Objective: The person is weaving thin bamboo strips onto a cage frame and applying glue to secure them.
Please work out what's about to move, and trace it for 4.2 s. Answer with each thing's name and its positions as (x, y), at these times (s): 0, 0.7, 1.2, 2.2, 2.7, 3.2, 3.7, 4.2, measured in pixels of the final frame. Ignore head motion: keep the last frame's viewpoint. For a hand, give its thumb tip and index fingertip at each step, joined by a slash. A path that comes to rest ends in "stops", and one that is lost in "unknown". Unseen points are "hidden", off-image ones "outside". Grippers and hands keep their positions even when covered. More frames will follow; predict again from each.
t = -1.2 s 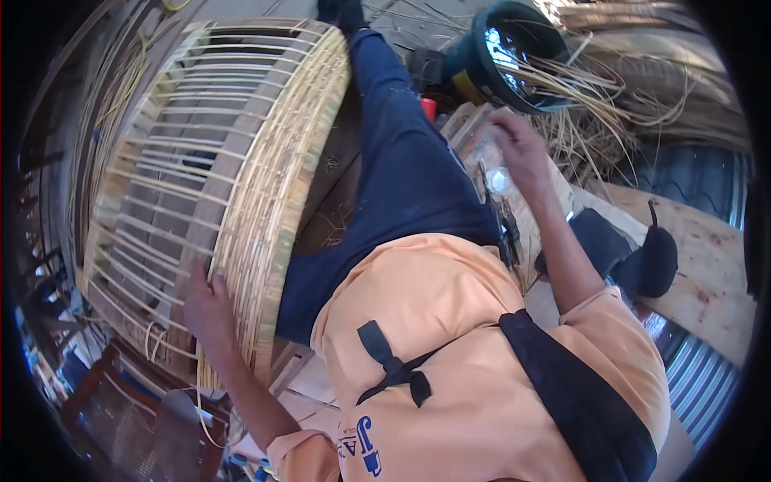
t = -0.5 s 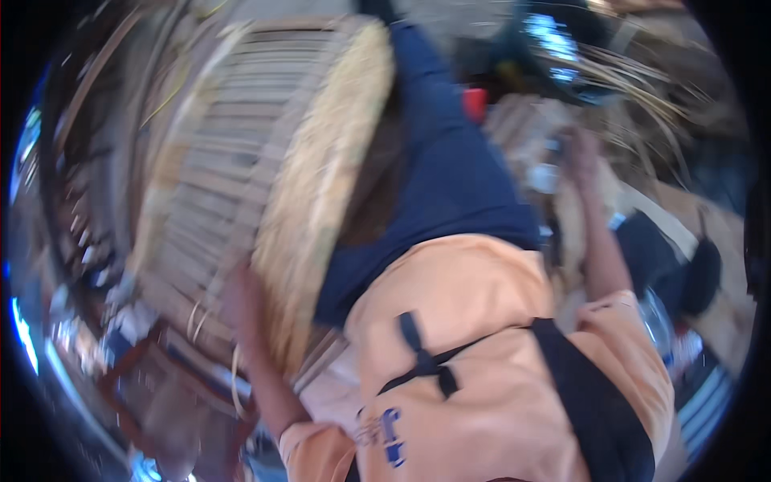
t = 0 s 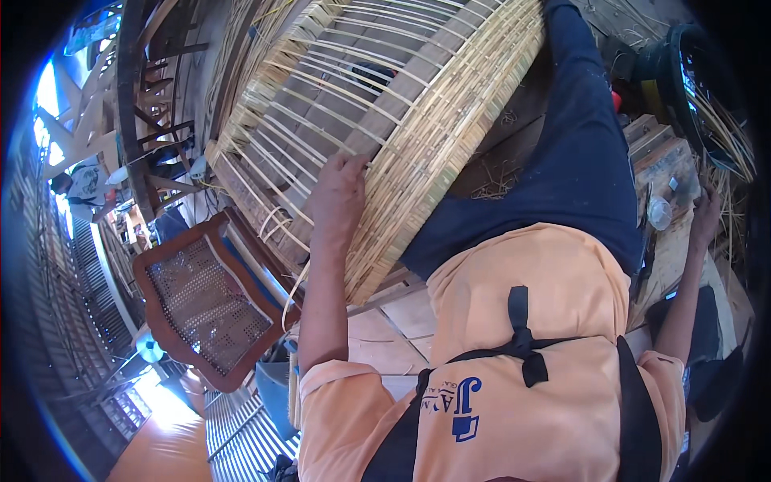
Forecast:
thin bamboo glue applicator stick: (702, 171) (702, 163) (694, 169) (675, 234) (658, 225) (663, 229) (608, 162) (406, 164)
right hand: (703, 191)/(703, 183) (697, 189)/(697, 179) (691, 193)/(691, 183) (683, 254)/(685, 245) (666, 243)/(664, 231) (670, 250)/(667, 239) (634, 196)/(627, 180) (437, 173)/(426, 164)

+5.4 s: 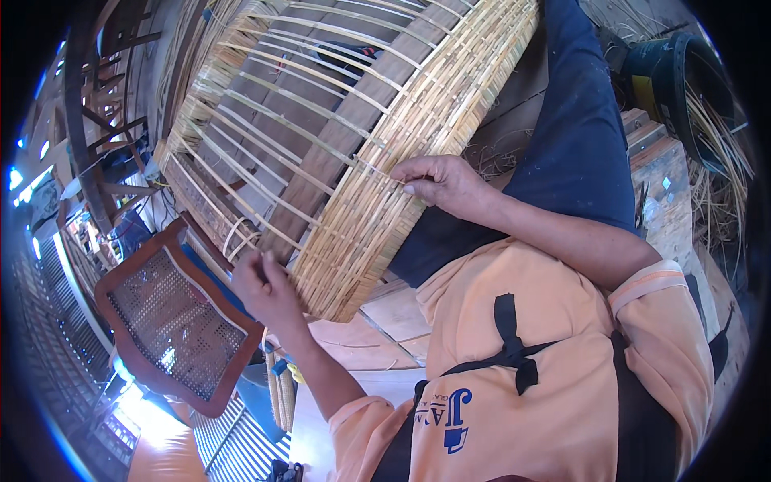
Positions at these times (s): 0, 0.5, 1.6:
thin bamboo glue applicator stick: (379, 171) (410, 164) (331, 157)
left hand: (270, 258)/(263, 257) (327, 205)/(318, 201) (329, 211)/(328, 190)
right hand: (406, 189)/(393, 178) (445, 184)/(432, 174) (366, 153)/(362, 150)

